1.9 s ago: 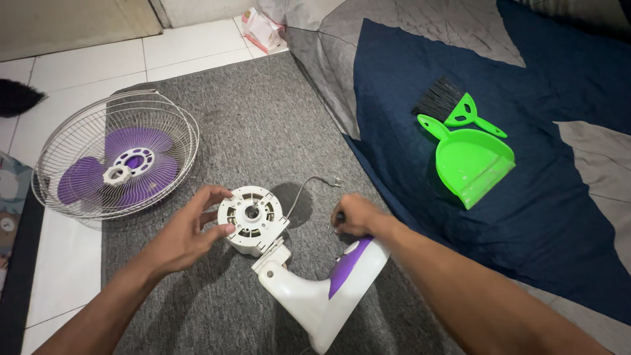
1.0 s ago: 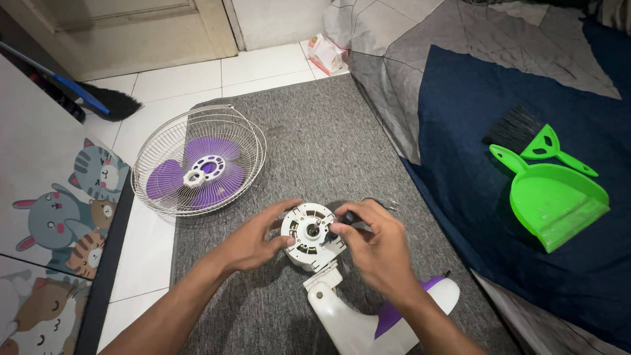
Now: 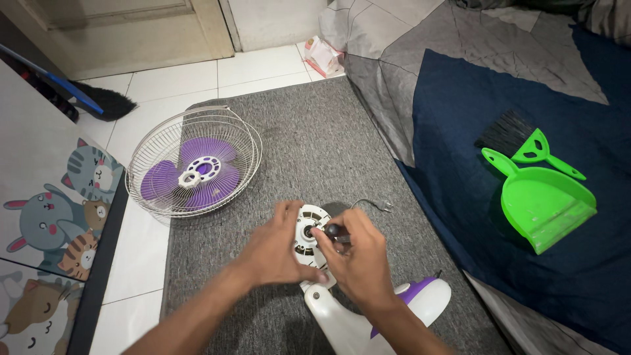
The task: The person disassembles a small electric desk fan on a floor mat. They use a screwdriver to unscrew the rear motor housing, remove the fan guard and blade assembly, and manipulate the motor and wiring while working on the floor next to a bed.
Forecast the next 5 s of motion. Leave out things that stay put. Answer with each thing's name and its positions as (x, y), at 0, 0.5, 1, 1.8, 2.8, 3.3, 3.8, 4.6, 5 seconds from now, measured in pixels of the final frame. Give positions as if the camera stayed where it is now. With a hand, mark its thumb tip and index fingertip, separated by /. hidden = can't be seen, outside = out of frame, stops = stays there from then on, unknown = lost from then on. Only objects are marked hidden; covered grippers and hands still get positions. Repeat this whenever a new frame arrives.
right hand: (314, 233)/(328, 228) (324, 238)/(322, 208) (322, 238)/(318, 214) (322, 237)/(318, 210) (316, 242)/(314, 213) (321, 241)/(315, 205) (326, 236)/(323, 209) (318, 239)/(321, 209) (315, 242)/(319, 222)

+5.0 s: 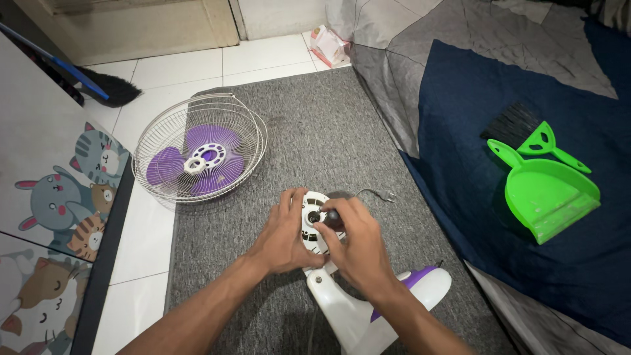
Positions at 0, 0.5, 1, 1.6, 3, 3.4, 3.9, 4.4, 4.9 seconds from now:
left hand: (322, 259)/(299, 187) (324, 258)/(299, 186) (320, 258)/(300, 188) (323, 261)/(299, 188) (323, 260)/(302, 189) (326, 261)/(301, 187) (325, 261)/(300, 188) (324, 260)/(301, 188) (323, 246)/(303, 188)
right hand: (319, 228)/(324, 209) (321, 226)/(326, 186) (318, 226)/(324, 207) (321, 226)/(333, 207) (322, 226)/(322, 194) (322, 225)/(318, 202) (334, 220)/(323, 188) (325, 219)/(324, 195) (332, 218)/(327, 185)

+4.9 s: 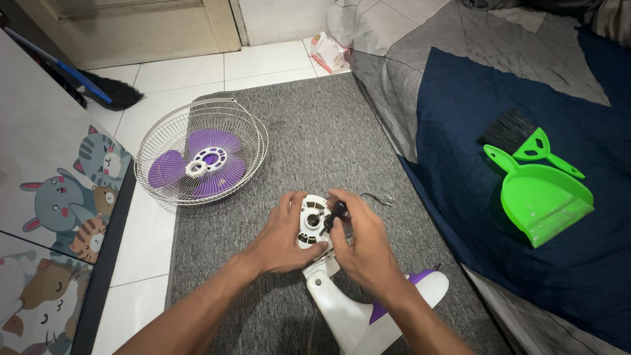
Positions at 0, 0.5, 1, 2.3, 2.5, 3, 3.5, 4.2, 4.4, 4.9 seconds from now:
black-handled screwdriver: (334, 214) (335, 217) (345, 215) (335, 215) (342, 216) (347, 236) (326, 237) (324, 234) (328, 233) (387, 231)
left hand: (323, 248)/(303, 191) (316, 240)/(304, 190) (315, 240)/(303, 194) (315, 239)/(303, 191) (315, 239)/(303, 191) (314, 235)/(302, 192) (308, 234)/(303, 194) (307, 235)/(301, 193) (307, 234)/(301, 191) (302, 234)/(297, 192)
right hand: (331, 220)/(328, 188) (330, 224)/(326, 197) (344, 221)/(346, 192) (334, 224)/(327, 194) (342, 222)/(339, 195) (331, 242)/(335, 237) (320, 239)/(330, 240) (317, 241)/(323, 229) (319, 238)/(325, 232) (384, 244)/(387, 239)

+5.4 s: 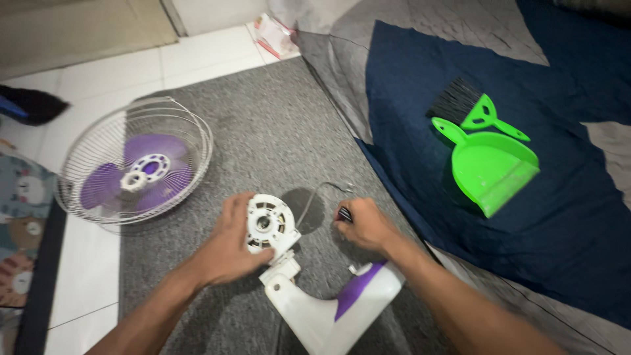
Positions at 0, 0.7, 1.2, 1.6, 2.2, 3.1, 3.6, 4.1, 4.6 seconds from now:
white and purple fan body with motor: (281, 277) (281, 284) (279, 280) (280, 277) (280, 281) (272, 286) (268, 290) (265, 292) (264, 293)
black-handled screwdriver: (344, 214) (300, 238) (308, 238) (320, 228) (314, 226) (306, 231) (300, 229) (299, 232) (305, 215)
left hand: (269, 253)/(250, 193) (271, 275)/(254, 193) (269, 269)/(251, 197) (264, 268)/(251, 202) (275, 274)/(251, 196) (266, 279)/(248, 197) (261, 281)/(250, 198) (265, 281)/(258, 199) (272, 273)/(262, 209)
right hand: (336, 225)/(336, 219) (270, 272)/(298, 224) (274, 261)/(300, 232) (295, 235)/(305, 243) (296, 241)/(299, 245) (288, 248)/(293, 251) (287, 250)/(292, 252) (286, 255)/(290, 253) (284, 223)/(280, 227)

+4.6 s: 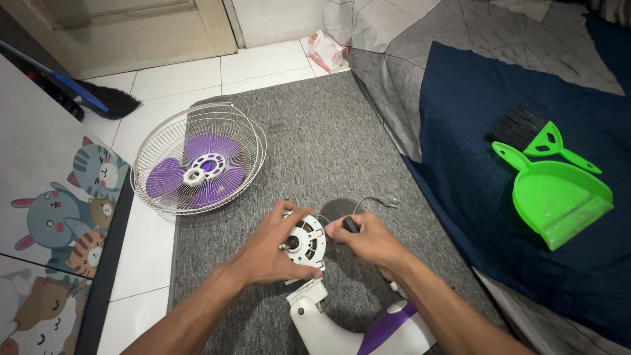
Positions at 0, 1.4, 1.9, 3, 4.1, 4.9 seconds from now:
black-handled screwdriver: (351, 226) (337, 224) (330, 238) (338, 235) (350, 264) (346, 222)
left hand: (317, 278)/(310, 215) (306, 289)/(304, 220) (296, 238)/(292, 228) (307, 228)/(301, 231) (320, 256)/(309, 225) (319, 235)/(314, 249)
right hand: (330, 231)/(326, 235) (318, 236)/(322, 242) (307, 248)/(308, 246) (316, 240)/(315, 247) (340, 226)/(327, 230) (357, 196)/(348, 215)

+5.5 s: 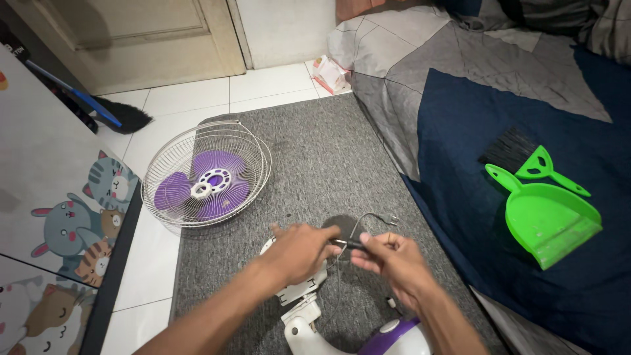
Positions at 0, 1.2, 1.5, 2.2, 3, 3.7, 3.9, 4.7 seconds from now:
black-handled screwdriver: (353, 245) (353, 262) (354, 264) (390, 255) (356, 248) (337, 273) stops
left hand: (337, 250)/(336, 243) (338, 247)/(325, 255) (334, 244)/(325, 255) (334, 240)/(324, 248) (333, 251)/(331, 250) stops
right hand: (366, 236)/(368, 243) (338, 255)/(340, 257) (341, 268)/(348, 267) (365, 246)/(358, 255) (336, 238)/(336, 239) (331, 295)/(335, 282) (329, 295)/(335, 281) (326, 285)/(335, 272)

